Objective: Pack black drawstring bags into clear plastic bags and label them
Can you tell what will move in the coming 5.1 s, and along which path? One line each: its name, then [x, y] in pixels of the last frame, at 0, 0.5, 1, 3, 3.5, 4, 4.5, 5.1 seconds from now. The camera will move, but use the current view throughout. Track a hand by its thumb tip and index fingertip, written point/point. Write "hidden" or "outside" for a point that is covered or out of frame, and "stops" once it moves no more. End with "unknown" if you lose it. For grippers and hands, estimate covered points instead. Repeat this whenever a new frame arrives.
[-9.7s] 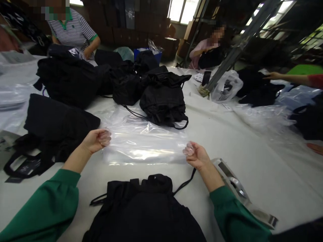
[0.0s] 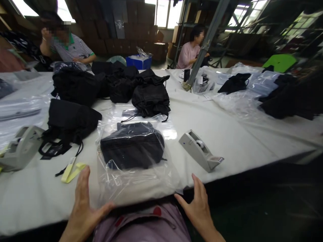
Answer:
clear plastic bag: [135, 161] [128, 161] [135, 174] [138, 171] [137, 173] [135, 178] [133, 177] [131, 176]
left hand: [115, 192]/[91, 169] [81, 182]/[79, 177] [93, 189]/[93, 187] [135, 202]/[139, 189] [149, 189]/[158, 179] [140, 223]/[141, 223] [130, 188]/[140, 177] [102, 219]/[83, 204]
right hand: [179, 192]/[190, 177] [176, 168]/[177, 171] [174, 200]/[174, 199] [139, 175]/[141, 173] unknown

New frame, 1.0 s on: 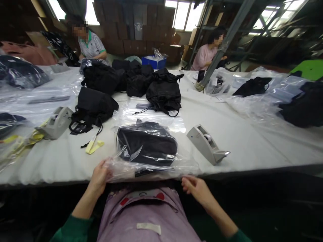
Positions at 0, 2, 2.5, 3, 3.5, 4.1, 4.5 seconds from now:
left hand: [114, 157]/[112, 157] [144, 177]/[148, 168] [159, 165]/[168, 156] [149, 188]/[150, 190] [141, 164]/[150, 157] [118, 184]/[104, 168] [94, 195]/[89, 191]
right hand: [180, 176]/[179, 178] [149, 155]/[152, 154] unknown

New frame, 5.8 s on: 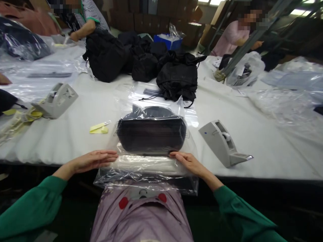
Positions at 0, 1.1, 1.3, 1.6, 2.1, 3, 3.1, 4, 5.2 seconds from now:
clear plastic bag: [149, 149] [151, 147] [150, 146] [151, 149] [150, 145] [149, 147] [149, 147] [153, 132] [154, 136]
left hand: [108, 154]/[117, 153] [111, 174]/[119, 170] [114, 173]/[118, 160] [128, 206]/[135, 183] [139, 177]/[146, 161] [120, 172]/[128, 169] [121, 171]/[127, 169] [126, 145]/[129, 141] [158, 124]/[158, 125]
right hand: [176, 154]/[170, 154] [198, 180]/[191, 176] [198, 167]/[192, 165] [191, 202]/[184, 192] [166, 183]/[162, 164] [192, 187]/[182, 183] [192, 183]/[184, 181] [198, 136]/[193, 139] [192, 127]/[188, 132]

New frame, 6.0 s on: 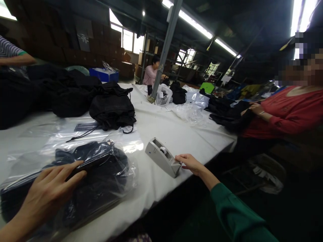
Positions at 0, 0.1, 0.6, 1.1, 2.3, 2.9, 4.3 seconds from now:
black drawstring bag: [71, 185] [71, 185] [70, 184] [71, 186] [77, 185] [80, 181] [79, 176]
clear plastic bag: [73, 186] [73, 186] [71, 186] [71, 189] [68, 190] [72, 185] [68, 182]
gray tape dispenser: [163, 157] [163, 157] [159, 163] stops
piece of clear tape: hidden hidden [169, 168] [176, 181] [99, 156] [100, 156] hidden
left hand: [73, 179]/[84, 174] [73, 179]/[84, 174] [73, 179]/[83, 174] [74, 177]/[83, 173] [77, 171]/[80, 170] [84, 170]/[90, 165] outside/[4, 208]
right hand: [174, 157]/[175, 161] [175, 157]/[175, 161] [168, 165]/[170, 169] [176, 179]/[177, 184] [102, 162]/[107, 164] [101, 158]/[108, 159] [81, 179]/[78, 173]

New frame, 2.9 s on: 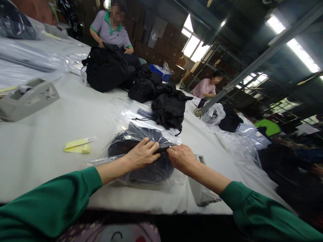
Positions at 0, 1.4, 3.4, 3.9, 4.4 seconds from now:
piece of clear tape: hidden hidden [216, 196] [217, 216] hidden
left hand: [156, 154]/[159, 153] [117, 154]/[116, 152] unknown
right hand: [168, 152]/[170, 155] [150, 160]/[149, 153] [217, 194]/[215, 199] [220, 214]/[217, 219] unknown

